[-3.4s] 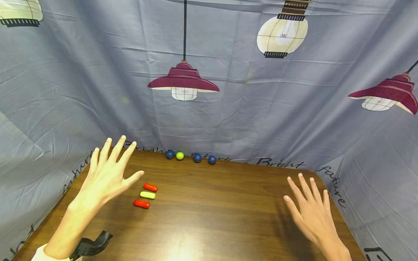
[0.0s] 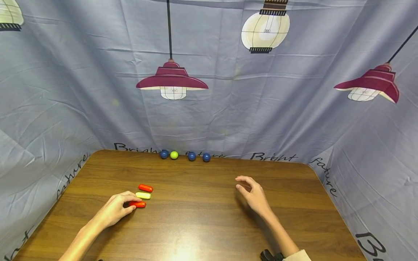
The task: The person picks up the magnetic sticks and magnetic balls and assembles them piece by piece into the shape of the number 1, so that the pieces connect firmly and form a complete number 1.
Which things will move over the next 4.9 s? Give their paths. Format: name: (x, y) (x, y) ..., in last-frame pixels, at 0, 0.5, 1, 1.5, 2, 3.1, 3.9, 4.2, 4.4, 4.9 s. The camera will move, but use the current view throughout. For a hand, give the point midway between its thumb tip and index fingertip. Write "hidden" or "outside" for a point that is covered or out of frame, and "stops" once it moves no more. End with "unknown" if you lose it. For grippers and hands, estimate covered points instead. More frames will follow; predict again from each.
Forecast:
red magnetic stick: (137, 204) (138, 204) (138, 204) (145, 202) (157, 200) (183, 202) (186, 199) stops
left hand: (141, 206) (141, 206) (143, 205) (149, 203) (162, 203) (187, 205) (190, 202) stops
right hand: (240, 183) (232, 181) (231, 178) (227, 177) (224, 175) (217, 165) (215, 160) (213, 158) (211, 157) (209, 157)

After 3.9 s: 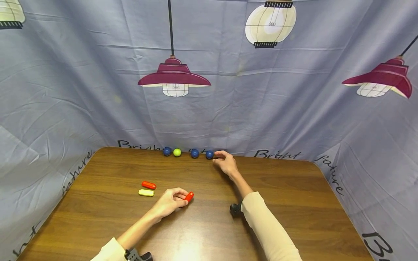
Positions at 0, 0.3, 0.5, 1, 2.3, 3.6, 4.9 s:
red magnetic stick: (189, 197) (190, 196) (190, 196) (190, 197) (194, 193) (204, 187) (207, 185)
blue magnetic ball: (210, 154) (210, 154) (210, 154) (210, 155) (209, 156) (211, 165) (210, 173)
left hand: (193, 200) (193, 200) (193, 200) (194, 200) (197, 196) (208, 188) (211, 186)
right hand: (218, 158) (216, 156) (215, 155) (213, 154) (212, 156) (213, 163) (212, 172)

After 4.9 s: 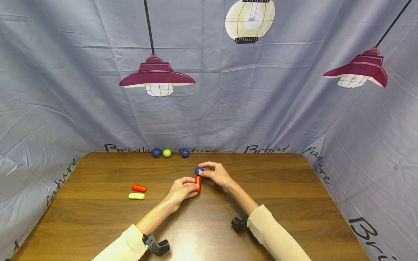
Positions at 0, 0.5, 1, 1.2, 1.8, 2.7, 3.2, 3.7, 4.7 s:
left hand: (201, 185) (202, 185) (204, 187) (204, 187) (205, 187) (199, 179) (190, 161) (190, 153) (190, 152)

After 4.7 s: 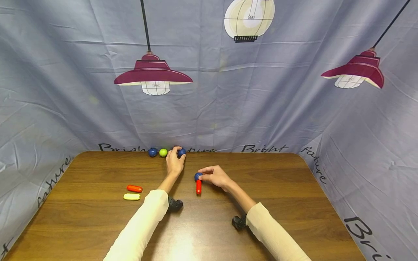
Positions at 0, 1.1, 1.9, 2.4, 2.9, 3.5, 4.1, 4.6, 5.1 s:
blue magnetic ball: (182, 153) (185, 162) (189, 178) (190, 191) (194, 198) stops
left hand: (187, 152) (190, 162) (193, 178) (195, 191) (199, 199) stops
right hand: (202, 176) (202, 176) (202, 177) (202, 177) (202, 177) (202, 177) (202, 176) (206, 177) (204, 192)

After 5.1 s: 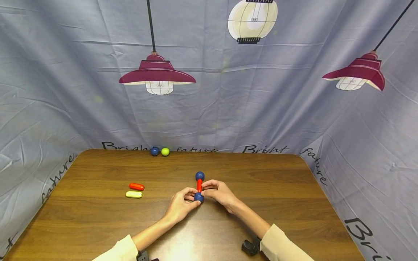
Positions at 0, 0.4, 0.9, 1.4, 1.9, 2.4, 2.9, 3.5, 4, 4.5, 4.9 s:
yellow magnetic stick: (134, 194) (134, 194) (134, 194) (134, 194) (134, 194) (134, 194) (134, 195) (135, 196) (150, 196) (167, 199) (181, 208)
left hand: (203, 198) (203, 198) (203, 198) (181, 190) (146, 188) (136, 193) (136, 195) (137, 198) (151, 200) (170, 202) (184, 210)

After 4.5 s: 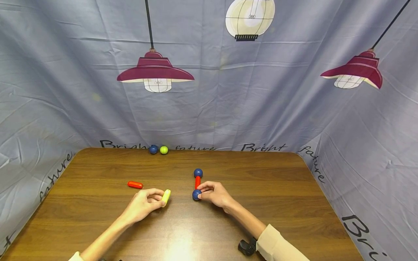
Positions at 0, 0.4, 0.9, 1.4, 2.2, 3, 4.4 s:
yellow magnetic stick: (166, 197) (180, 206) (192, 209) (195, 208) stops
left hand: (169, 200) (182, 208) (197, 211) (200, 210) (200, 210) (201, 209) (169, 157)

